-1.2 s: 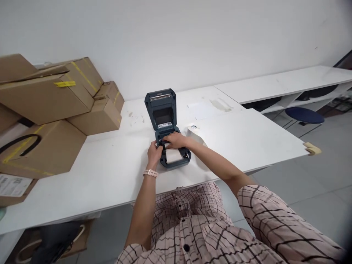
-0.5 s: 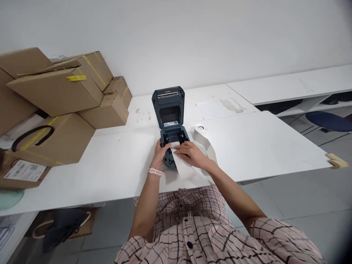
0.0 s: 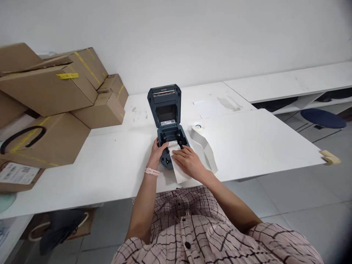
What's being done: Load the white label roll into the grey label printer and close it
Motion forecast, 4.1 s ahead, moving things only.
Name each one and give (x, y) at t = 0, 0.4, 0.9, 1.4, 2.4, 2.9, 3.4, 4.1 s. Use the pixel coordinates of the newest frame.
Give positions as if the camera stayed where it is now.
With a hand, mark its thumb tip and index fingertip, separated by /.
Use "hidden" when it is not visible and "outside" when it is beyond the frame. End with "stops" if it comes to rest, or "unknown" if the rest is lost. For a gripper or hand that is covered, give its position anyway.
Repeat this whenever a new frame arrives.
grey label printer: (168, 128) (169, 128) (168, 130) (170, 132) (174, 143) (174, 145) (173, 145) (171, 133)
left hand: (168, 143)/(163, 138) (169, 143)/(163, 138) (172, 152)/(158, 145) (159, 161)/(156, 155) (170, 154)/(164, 147) (172, 168)/(170, 170) (185, 173)/(181, 179) (164, 142)/(157, 138)
right hand: (174, 159)/(171, 159) (175, 160)/(171, 159) (178, 152)/(172, 143) (180, 87)/(171, 92) (185, 152)/(190, 139) (186, 153)/(190, 140) (179, 156)/(173, 148) (190, 118)/(191, 108)

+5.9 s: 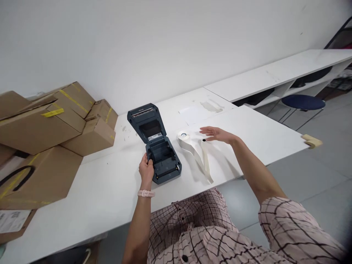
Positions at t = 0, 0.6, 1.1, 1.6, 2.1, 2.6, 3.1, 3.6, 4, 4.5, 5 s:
grey label printer: (157, 143) (158, 144) (153, 141) (156, 143) (156, 142) (154, 143) (155, 144) (162, 159) (163, 157) (163, 157) (158, 158)
large white label roll: (184, 138) (177, 134) (160, 150) (159, 152) (160, 153) (159, 153) (160, 153) hidden hidden hidden hidden
left hand: (152, 160)/(147, 152) (152, 160)/(147, 152) (153, 160)/(148, 152) (153, 160)/(148, 152) (152, 159)/(147, 153) (160, 167)/(152, 161) (164, 175)/(151, 166) (150, 170)/(144, 164) (156, 169)/(153, 161) (168, 187)/(169, 188) (155, 186)/(158, 189)
right hand: (205, 141)/(199, 130) (178, 142)/(172, 137) (165, 158)/(159, 149) (163, 166)/(158, 162) (165, 178)/(161, 167) (167, 174)/(162, 164) (149, 99)/(147, 105) (171, 159)/(175, 146) (171, 160)/(176, 147) (172, 159)/(176, 148) (164, 172)/(159, 165)

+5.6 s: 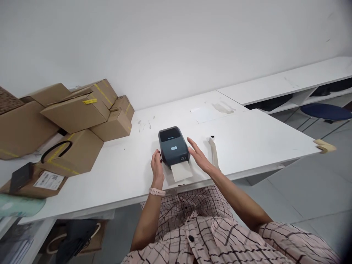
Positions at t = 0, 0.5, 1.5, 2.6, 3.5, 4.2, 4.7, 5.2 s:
grey label printer: (173, 145) (172, 144) (168, 133) stops
small white paper roll: (212, 139) (212, 139) (212, 139) (212, 139) (171, 145) stops
large white label roll: hidden hidden (168, 142) (195, 133) stops
left hand: (157, 154)/(158, 150) (157, 154)/(157, 147) (163, 149)/(163, 146) (163, 149)/(162, 146) (163, 149)/(163, 146) (167, 147)/(163, 144) (168, 146)/(163, 144) (162, 153)/(164, 152)
right hand: (188, 148)/(187, 138) (189, 147)/(185, 141) (171, 149)/(162, 138) (205, 133)/(198, 124) (172, 148)/(167, 144) (175, 156)/(171, 156) (175, 158)/(171, 157) (171, 92)/(168, 94)

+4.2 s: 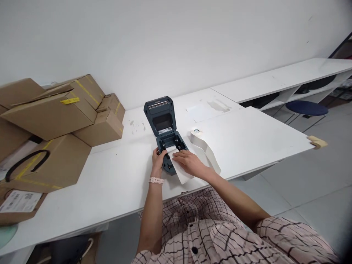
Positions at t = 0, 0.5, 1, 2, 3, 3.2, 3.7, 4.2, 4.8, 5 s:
grey label printer: (166, 135) (166, 134) (167, 135) (174, 148) (174, 148) (174, 146) (167, 135) stops
small white paper roll: (171, 150) (172, 150) (172, 150) (172, 150) (172, 150) (172, 150) (172, 150) (172, 150) (174, 150) (177, 146)
left hand: (166, 150)/(162, 147) (168, 150)/(162, 147) (162, 158)/(164, 155) (171, 159)/(164, 154) (159, 162)/(157, 156) (158, 156)/(158, 147) (165, 149)/(158, 145) (162, 151)/(160, 146) stops
right hand: (178, 160)/(172, 161) (177, 163)/(173, 162) (170, 89)/(166, 92) (184, 153)/(187, 141) (183, 158)/(181, 148) (194, 148)/(190, 138) (172, 121)/(171, 111) (173, 146)/(171, 150) (175, 153)/(169, 151) (184, 152)/(171, 149)

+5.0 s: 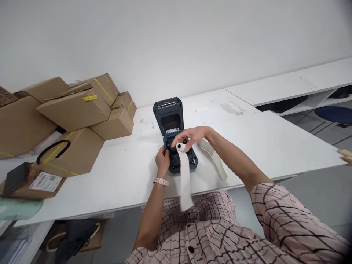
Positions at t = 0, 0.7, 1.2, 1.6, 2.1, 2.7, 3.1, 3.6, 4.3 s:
small white paper roll: (181, 147) (228, 144) (227, 147) stops
large white label roll: (204, 143) (204, 143) (202, 135) (176, 142) stops
left hand: (167, 150)/(165, 145) (166, 150)/(162, 145) (166, 151)/(164, 145) (166, 151)/(165, 145) (166, 151)/(162, 144) (166, 151)/(165, 144) (166, 150)/(165, 145) (166, 150)/(165, 145) (177, 163)/(165, 155)
right hand: (188, 154)/(176, 149) (228, 149)/(221, 143) (204, 140)/(197, 132) (180, 149)/(174, 140) (180, 153)/(173, 144) (177, 156)/(170, 150) (178, 171)/(173, 160) (177, 176)/(173, 160) (181, 96)/(178, 95)

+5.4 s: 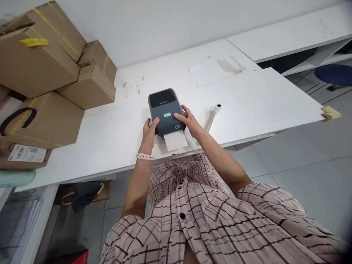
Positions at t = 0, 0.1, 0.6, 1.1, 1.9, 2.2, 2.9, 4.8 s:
grey label printer: (166, 111) (167, 112) (166, 112) (165, 111) (165, 112) (165, 108) (158, 95) (161, 99)
small white paper roll: (218, 108) (218, 108) (218, 108) (218, 108) (218, 108) (218, 108) (218, 108) (213, 100)
left hand: (157, 116)/(152, 116) (158, 118)/(150, 117) (158, 126)/(151, 124) (173, 142)/(174, 152) (155, 127)/(150, 121) (150, 123)/(147, 115) (156, 116)/(153, 113) (155, 117)/(154, 114)
right hand: (175, 113)/(181, 103) (175, 115)/(182, 104) (175, 116)/(184, 105) (173, 119)/(170, 106) (182, 121)/(183, 109) (183, 113)/(181, 102) (152, 53)/(160, 29) (209, 104)/(200, 103)

